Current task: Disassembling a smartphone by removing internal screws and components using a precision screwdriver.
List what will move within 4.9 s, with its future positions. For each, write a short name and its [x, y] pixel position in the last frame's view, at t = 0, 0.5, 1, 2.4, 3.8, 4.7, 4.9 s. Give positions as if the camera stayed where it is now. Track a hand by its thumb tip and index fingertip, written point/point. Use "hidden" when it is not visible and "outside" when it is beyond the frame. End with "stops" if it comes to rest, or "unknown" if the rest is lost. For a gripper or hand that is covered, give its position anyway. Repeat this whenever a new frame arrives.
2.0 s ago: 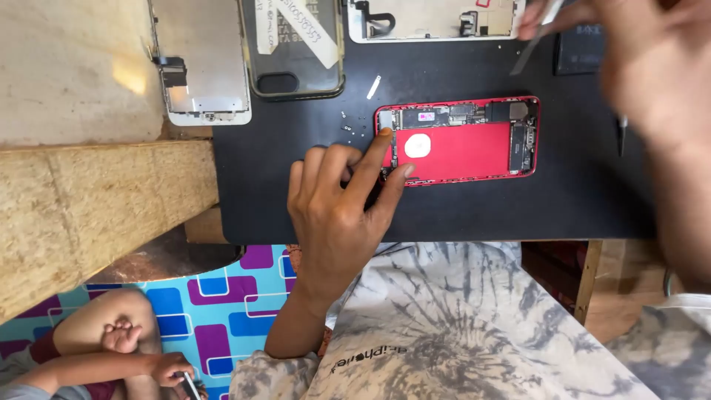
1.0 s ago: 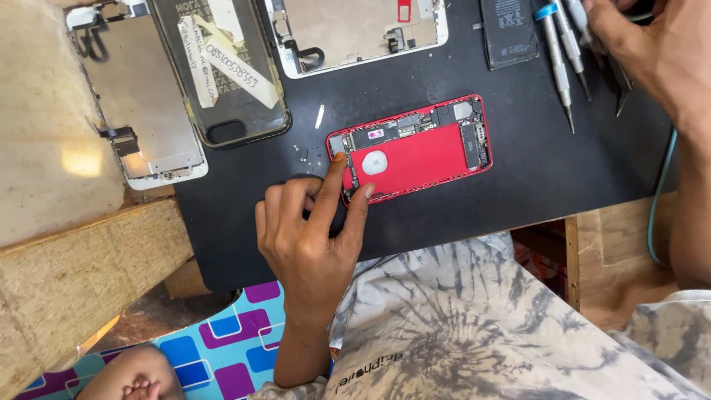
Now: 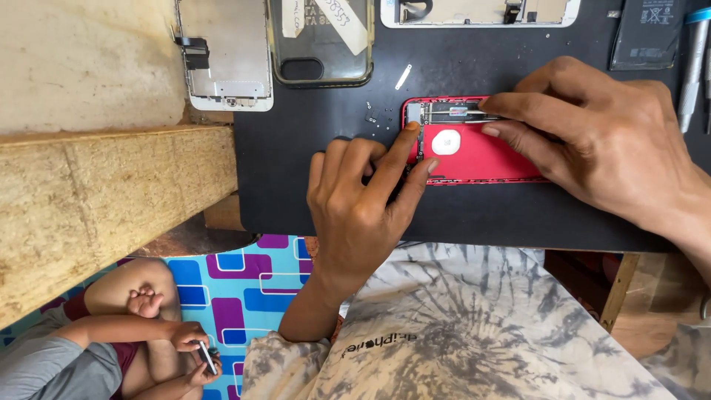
right hand: [506, 125]/[498, 104] [506, 124]/[492, 107] [505, 120]/[493, 106] [508, 121]/[496, 105] [504, 110]/[510, 105] [504, 104]/[509, 100] [507, 110]/[506, 97]

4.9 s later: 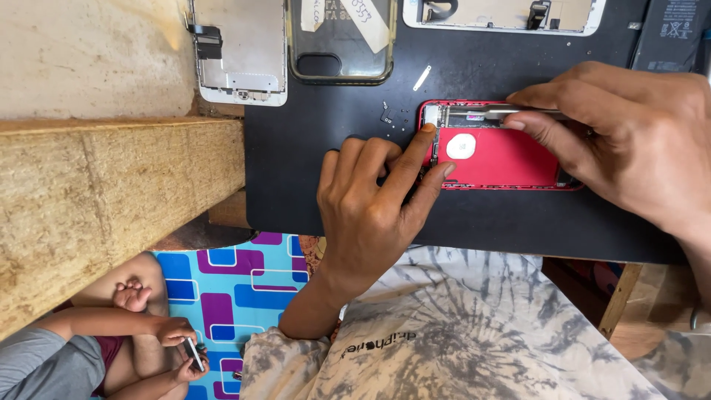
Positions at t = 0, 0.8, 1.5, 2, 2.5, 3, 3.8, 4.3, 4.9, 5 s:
metal tweezers: [511, 111] [504, 111] [504, 110] [506, 108] [506, 107] [505, 109] [503, 108] [504, 108] [520, 107] [536, 100]

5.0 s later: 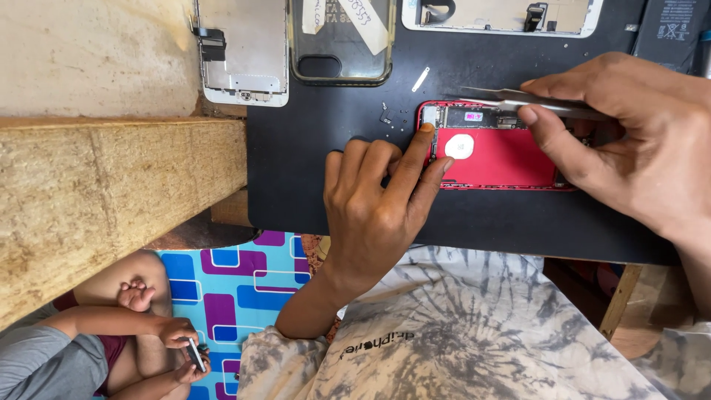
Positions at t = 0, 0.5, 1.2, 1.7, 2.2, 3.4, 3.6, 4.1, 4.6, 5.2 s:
metal tweezers: [535, 102] [643, 51] outside hidden hidden hidden hidden hidden hidden hidden
green-capped precision screwdriver: hidden hidden hidden hidden outside [520, 84] [515, 89] [499, 94] [500, 95] [493, 79]
left hand: [444, 155]/[431, 128] [452, 151]/[441, 119] [453, 156]/[446, 124] [452, 153]/[439, 122] [452, 153]/[440, 124] [447, 157]/[432, 126] stops
right hand: [531, 114]/[534, 93] [645, 69]/[660, 28] outside outside outside/[672, 41] [489, 100]/[596, 62] [482, 111]/[587, 64] [463, 127]/[538, 82] [460, 118]/[535, 72] [464, 101]/[539, 49]

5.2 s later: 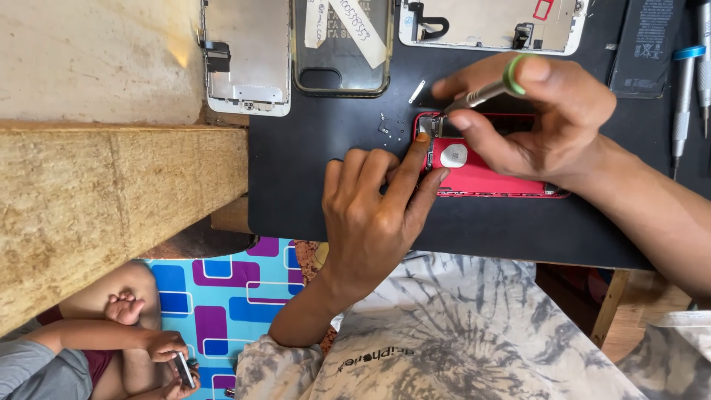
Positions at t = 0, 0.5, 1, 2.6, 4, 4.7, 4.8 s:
green-capped precision screwdriver: [484, 93] [487, 100] [484, 101] [643, 43] hidden hidden hidden
left hand: [439, 166]/[425, 134] [440, 168]/[426, 135] [440, 169]/[427, 135] [448, 174]/[429, 134] [465, 198]/[418, 129] [455, 195]/[422, 142] [458, 198]/[417, 136]
right hand: [457, 115]/[526, 66] [448, 123]/[516, 80] [447, 122]/[513, 90] [693, 55]/[645, 42] [554, 199]/[605, 120] [542, 196]/[560, 129] [547, 186]/[572, 118]

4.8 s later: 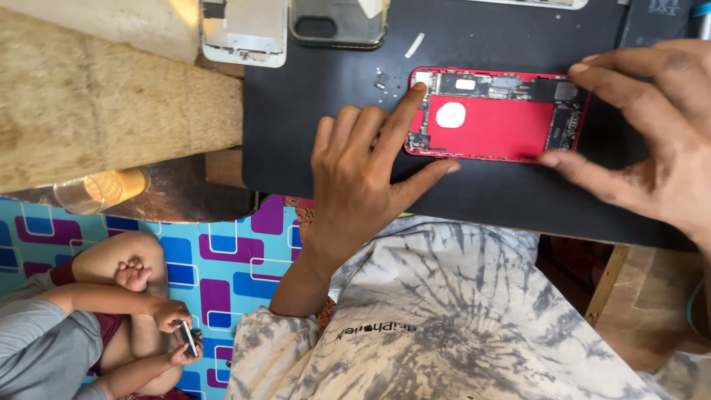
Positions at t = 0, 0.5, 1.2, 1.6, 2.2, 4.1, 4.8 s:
red-capped precision screwdriver: hidden hidden hidden hidden hidden [707, 36] outside
left hand: [460, 154]/[419, 85] [372, 124]/[374, 91] [383, 119]/[380, 84] [386, 117]/[383, 85] [388, 119]/[382, 85] [390, 113]/[389, 78] [373, 122]/[366, 85]
right hand: [554, 148]/[582, 72] [469, 139]/[477, 62] [489, 159]/[490, 69] [487, 161]/[495, 79] [493, 154]/[502, 78] [674, 23]/outside [438, 25]/outside

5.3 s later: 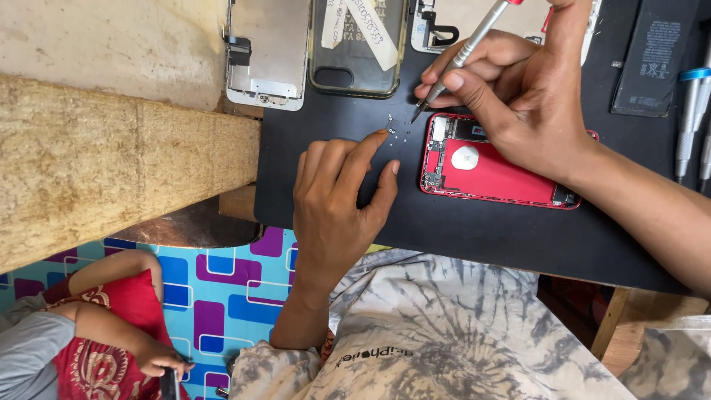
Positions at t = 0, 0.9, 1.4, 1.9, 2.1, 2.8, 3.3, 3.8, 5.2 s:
red-capped precision screwdriver: [463, 53] [461, 54] [466, 55] [467, 55] [467, 56] [479, 70] [499, 181] [484, 178] [472, 194]
right hand: [454, 80]/outside [455, 67]/outside [466, 72]/outside [468, 71]/outside [468, 70]/outside [486, 74]/[565, 9] [480, 186]/[543, 155] [469, 186]/[516, 157] [441, 197]/[487, 195]

